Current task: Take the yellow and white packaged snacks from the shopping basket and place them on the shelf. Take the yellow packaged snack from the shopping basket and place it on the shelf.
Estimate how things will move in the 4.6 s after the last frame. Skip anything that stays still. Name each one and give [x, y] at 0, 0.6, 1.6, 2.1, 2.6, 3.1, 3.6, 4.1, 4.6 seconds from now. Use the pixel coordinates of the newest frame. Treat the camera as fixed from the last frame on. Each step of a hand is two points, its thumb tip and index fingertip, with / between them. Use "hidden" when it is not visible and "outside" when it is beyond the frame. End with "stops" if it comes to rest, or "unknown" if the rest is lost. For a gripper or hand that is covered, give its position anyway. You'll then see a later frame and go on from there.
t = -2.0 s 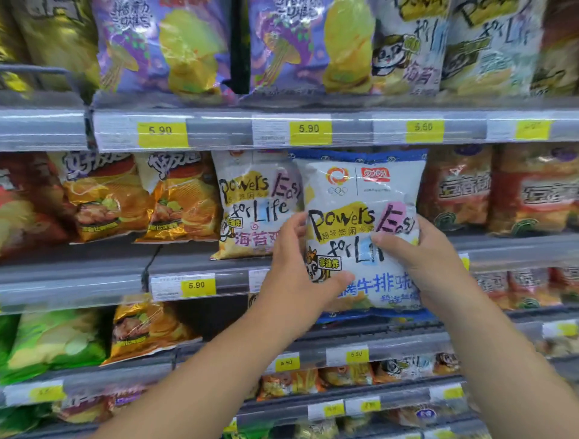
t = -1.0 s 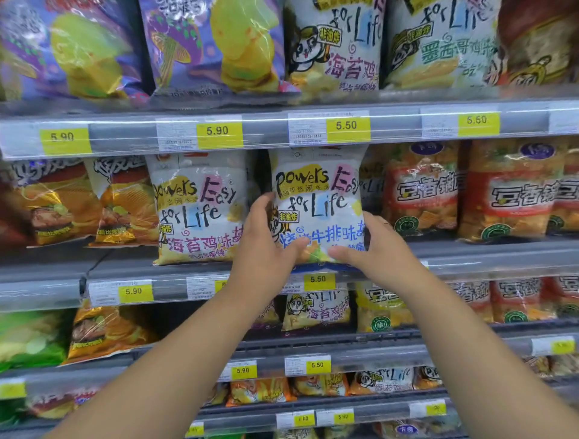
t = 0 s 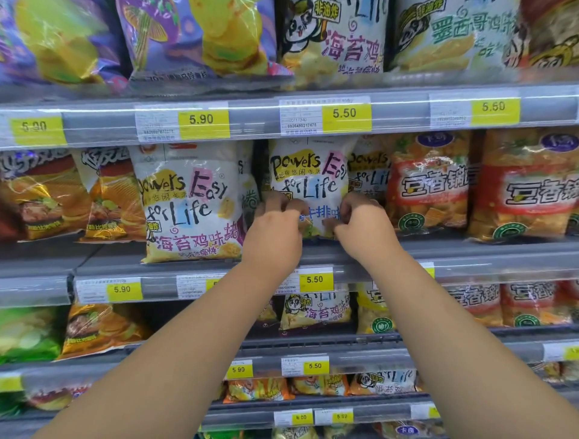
white and blue Powers snack bag: [309, 186] [305, 187] [285, 242] hidden hidden hidden hidden hidden hidden
left hand: [296, 224]/[300, 207] [307, 238]/[304, 216] outside unknown
right hand: [325, 218]/[343, 215] [334, 229]/[346, 215] outside unknown

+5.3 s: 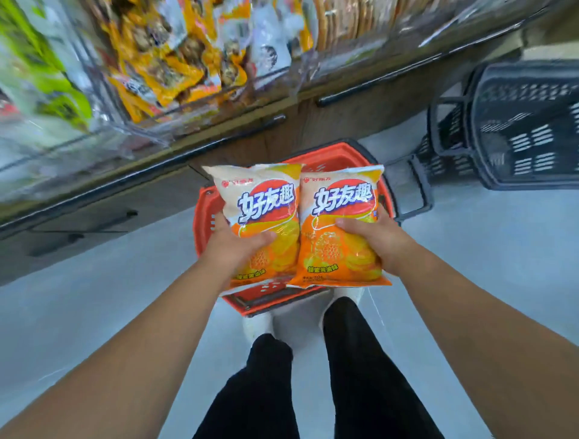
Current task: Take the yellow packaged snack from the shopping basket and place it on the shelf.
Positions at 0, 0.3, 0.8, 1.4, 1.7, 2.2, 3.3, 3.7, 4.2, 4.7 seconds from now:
orange-yellow Orion chip bag: [261, 224] [289, 252] hidden hidden hidden hidden hidden hidden hidden hidden
orange-yellow Orion chip bag: [340, 226] [479, 325] hidden hidden hidden hidden hidden hidden hidden hidden
left hand: [273, 226]/[232, 205] [301, 266]/[249, 194] unknown
right hand: [332, 223]/[349, 202] [512, 332]/[490, 252] unknown

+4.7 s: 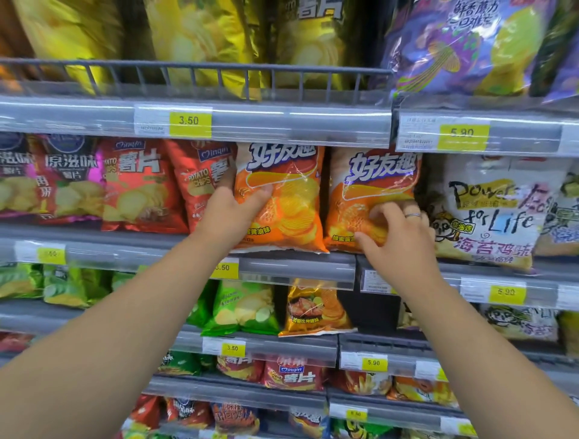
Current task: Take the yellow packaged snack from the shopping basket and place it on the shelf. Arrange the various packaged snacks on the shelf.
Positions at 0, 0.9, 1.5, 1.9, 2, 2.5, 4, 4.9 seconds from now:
left hand: [269, 181]/[248, 161] [276, 226]/[264, 188] [295, 235]/[292, 194] [222, 234]/[211, 198] [180, 244]/[162, 203] outside outside outside
right hand: [355, 232]/[372, 215] [310, 227]/[316, 201] [336, 236]/[336, 220] [259, 227]/[260, 202] [216, 234]/[217, 202] outside outside outside

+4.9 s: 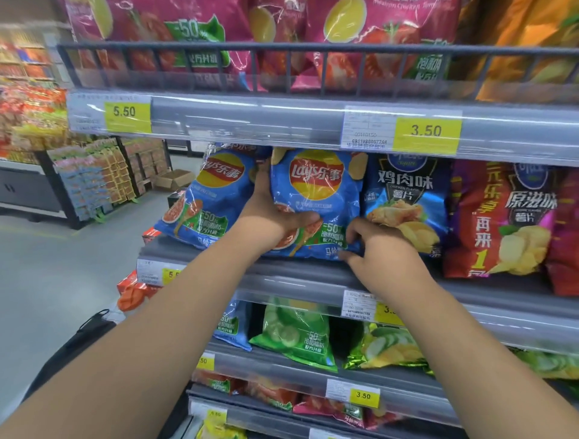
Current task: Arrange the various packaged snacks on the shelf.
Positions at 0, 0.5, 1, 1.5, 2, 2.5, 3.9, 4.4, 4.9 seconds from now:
blue chicken-flavor chip bag: [407, 204] [403, 200] [393, 204] [401, 207] [405, 210] [406, 212] [399, 205] [395, 206] [394, 204]
pink and red Copico chip bag: [502, 219] [502, 219] [506, 226] [518, 224] [522, 223] [513, 223] stops
left hand: [314, 213]/[269, 161] [314, 206]/[269, 158] [310, 207]/[275, 164] [302, 202]/[278, 166] [310, 211]/[287, 175] [310, 211]/[291, 175] [312, 221]/[262, 163] [316, 232]/[287, 178] [318, 234]/[288, 182]
right hand: [336, 246]/[350, 238] [377, 214]/[436, 177] [417, 217]/[420, 180] [427, 222]/[450, 181] [418, 217]/[462, 178] [419, 186]/[429, 200] [403, 223]/[420, 202] [412, 235]/[438, 202] [494, 236]/[508, 223]

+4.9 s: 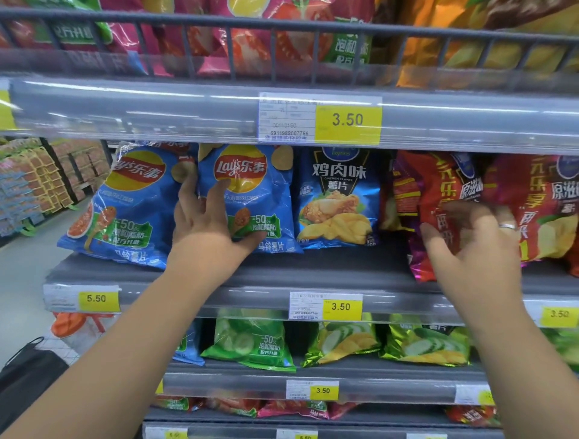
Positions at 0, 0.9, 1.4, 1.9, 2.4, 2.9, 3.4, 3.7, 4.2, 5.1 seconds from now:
pink and red Copico chip bag: [443, 208] [442, 211] [433, 209] [433, 208] [432, 206] [434, 199] [423, 208] stops
pink and red Copico chip bag: [538, 208] [538, 208] [538, 208] [538, 208] [538, 208] [538, 208] [524, 209] [518, 209] [523, 206] [522, 206]
left hand: [262, 234]/[225, 180] [421, 153]/[404, 154] [428, 147]/[418, 149] [428, 175]/[392, 150] [419, 255]/[408, 196] [429, 258]/[428, 239] [547, 248]/[529, 224] [527, 253]/[529, 208] [515, 243]/[519, 186] [519, 261]/[507, 251]
right hand: [428, 223]/[441, 209] [426, 253]/[454, 191] [424, 243]/[480, 183] [422, 241]/[482, 180] [432, 250]/[476, 187] [455, 252]/[449, 229] [575, 244]/[575, 232] [567, 252]/outside [568, 256]/[576, 201] [558, 261]/[550, 240]

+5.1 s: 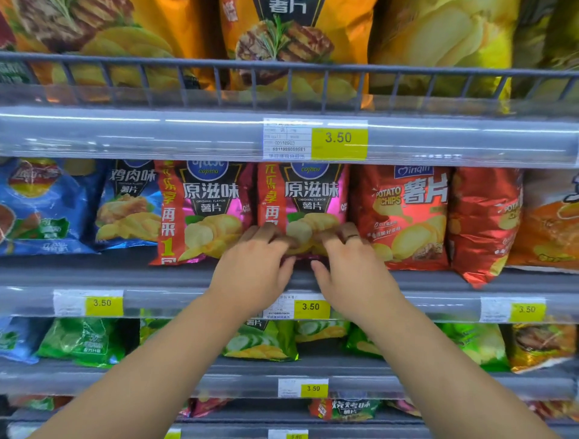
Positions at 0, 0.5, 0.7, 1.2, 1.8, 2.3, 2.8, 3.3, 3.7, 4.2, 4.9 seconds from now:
red Minqin potato chip bag: [485, 223] [485, 223] [485, 223] [485, 223] [488, 211] [484, 220] [490, 217] [482, 211] [475, 217] [467, 216] [476, 212]
left hand: [290, 259]/[289, 249] [390, 247]/[373, 212] [407, 231]/[380, 205] [413, 230]/[394, 208] [501, 233]/[448, 201] [464, 233]/[448, 196] [497, 184]/[467, 187] [511, 235]/[444, 205] [482, 235]/[442, 205] [469, 235]/[439, 203] [475, 240]/[439, 202]
right hand: [312, 258]/[320, 238] [420, 250]/[440, 232] [423, 246]/[442, 220] [444, 251]/[445, 236] [531, 246]/[527, 230] [538, 234]/[540, 212] [525, 241]/[528, 208] [503, 251]/[525, 202] [504, 251]/[529, 201] [501, 252]/[517, 207] [481, 249]/[493, 229]

